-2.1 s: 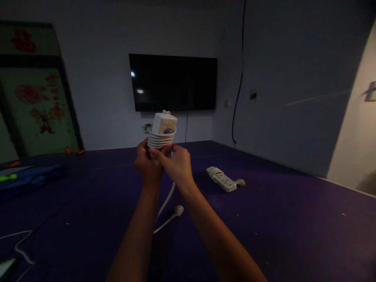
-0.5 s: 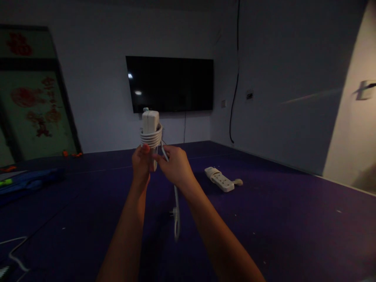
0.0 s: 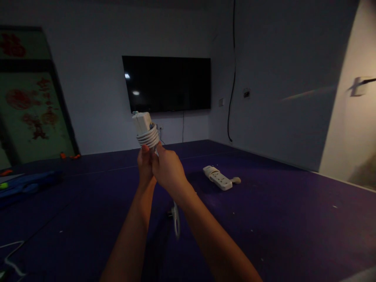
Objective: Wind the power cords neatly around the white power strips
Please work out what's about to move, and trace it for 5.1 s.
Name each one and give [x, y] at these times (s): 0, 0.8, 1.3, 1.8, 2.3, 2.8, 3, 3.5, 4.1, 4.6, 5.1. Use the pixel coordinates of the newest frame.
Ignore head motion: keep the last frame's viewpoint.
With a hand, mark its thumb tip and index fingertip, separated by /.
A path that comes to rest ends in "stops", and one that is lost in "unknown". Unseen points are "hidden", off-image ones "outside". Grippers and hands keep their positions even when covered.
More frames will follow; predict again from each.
white power strip with blue sockets: [149, 139] [153, 141] [159, 144] [160, 142] [150, 140] [147, 141] [146, 141] [155, 139] [169, 137] [171, 136] [159, 141]
right hand: [154, 156]/[154, 147] [156, 157]/[157, 150] [165, 155]/[165, 156] [157, 149]/[160, 150] [166, 155]/[170, 157] [157, 153]/[156, 157] [152, 153]/[152, 160] [154, 150]/[156, 155] [160, 144]/[168, 149] [164, 138]/[169, 149] [157, 142]/[163, 157]

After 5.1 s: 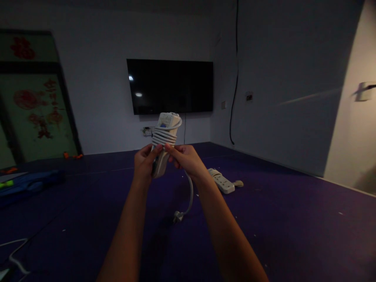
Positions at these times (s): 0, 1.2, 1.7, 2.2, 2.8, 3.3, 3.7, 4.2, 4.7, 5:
white power strip with blue sockets: [164, 143] [143, 138] [148, 136] [166, 139] [177, 133] [169, 140] [165, 138] [146, 139] [146, 137] [152, 138]
left hand: [162, 145]/[162, 148] [146, 141]/[143, 145] [156, 146]/[139, 144] [165, 150]/[151, 142] [175, 151]/[165, 134] [160, 147]/[170, 151] [162, 146]/[165, 154] [139, 141]/[156, 144] [145, 144]/[152, 149] [156, 144]/[155, 147]
right hand: [163, 143]/[168, 158] [158, 152]/[162, 164] [155, 151]/[154, 161] [157, 146]/[163, 162] [172, 137]/[178, 153] [165, 149]/[168, 155] [166, 147]/[171, 157] [172, 143]/[168, 149] [160, 149]/[159, 157] [157, 155]/[153, 155]

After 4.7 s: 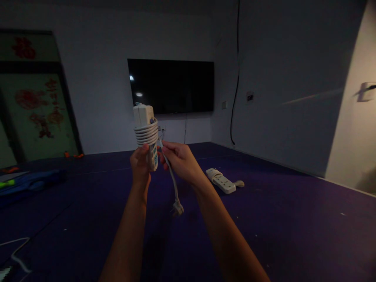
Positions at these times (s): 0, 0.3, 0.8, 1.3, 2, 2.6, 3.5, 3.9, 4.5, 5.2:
white power strip with blue sockets: [147, 137] [153, 138] [157, 139] [165, 140] [161, 139] [149, 136] [157, 136] [157, 136] [175, 136] [173, 136]
left hand: [146, 144]/[153, 149] [156, 144]/[156, 146] [165, 147]/[157, 146] [164, 145]/[158, 149] [156, 143]/[158, 155] [147, 141]/[150, 154] [163, 145]/[159, 151] [163, 146]/[155, 150] [172, 152]/[161, 140] [161, 145]/[169, 146]
right hand: [160, 149]/[160, 157] [158, 155]/[154, 154] [161, 159]/[159, 157] [163, 151]/[164, 150] [159, 154]/[168, 157] [168, 149]/[166, 157] [165, 156]/[166, 164] [166, 152]/[168, 164] [162, 145]/[170, 159] [168, 141]/[174, 158]

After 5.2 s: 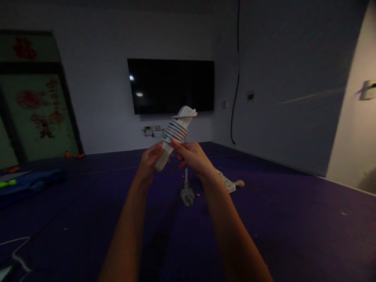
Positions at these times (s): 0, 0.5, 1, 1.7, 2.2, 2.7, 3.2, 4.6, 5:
white power strip with blue sockets: [175, 136] [169, 133] [169, 130] [172, 130] [174, 131] [175, 129] [166, 131] [171, 133] [177, 130]
left hand: [163, 144]/[170, 145] [169, 148]/[165, 145] [171, 148]/[155, 135] [173, 149]/[162, 131] [174, 151]/[162, 132] [175, 150]/[161, 130] [170, 150]/[153, 133] [170, 155]/[156, 137] [171, 154]/[161, 137]
right hand: [169, 140]/[175, 157] [168, 141]/[174, 155] [172, 137]/[171, 153] [175, 135]/[173, 156] [172, 136]/[176, 157] [172, 134]/[179, 154] [187, 134]/[170, 148] [167, 138]/[169, 157] [161, 145]/[168, 147]

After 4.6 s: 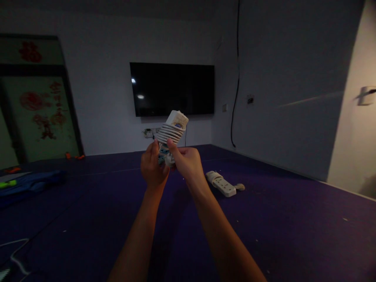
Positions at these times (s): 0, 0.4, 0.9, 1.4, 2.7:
white power strip with blue sockets: [170, 136] [176, 133] [190, 137] [196, 164] [205, 186]
left hand: [169, 158]/[156, 140] [170, 157]/[161, 140] [189, 168]/[179, 142] [178, 166]/[176, 151] [177, 166]/[177, 156]
right hand: [166, 142]/[168, 160] [161, 149]/[168, 150] [185, 144]/[188, 146] [193, 165]/[203, 167] [205, 186]/[212, 180]

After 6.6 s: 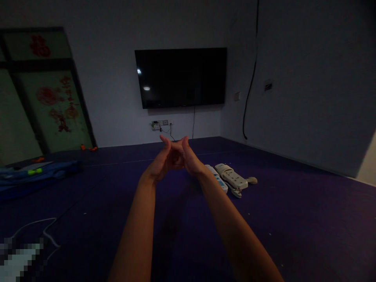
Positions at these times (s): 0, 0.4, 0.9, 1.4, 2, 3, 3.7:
left hand: [169, 137]/[186, 139] [168, 138]/[189, 140] [165, 138]/[186, 139] [171, 141]/[186, 138] [173, 145]/[187, 144] [117, 147]/[110, 160] [133, 144]/[126, 157]
right hand: [186, 134]/[158, 136] [183, 137]/[153, 144] [181, 136]/[154, 138] unknown

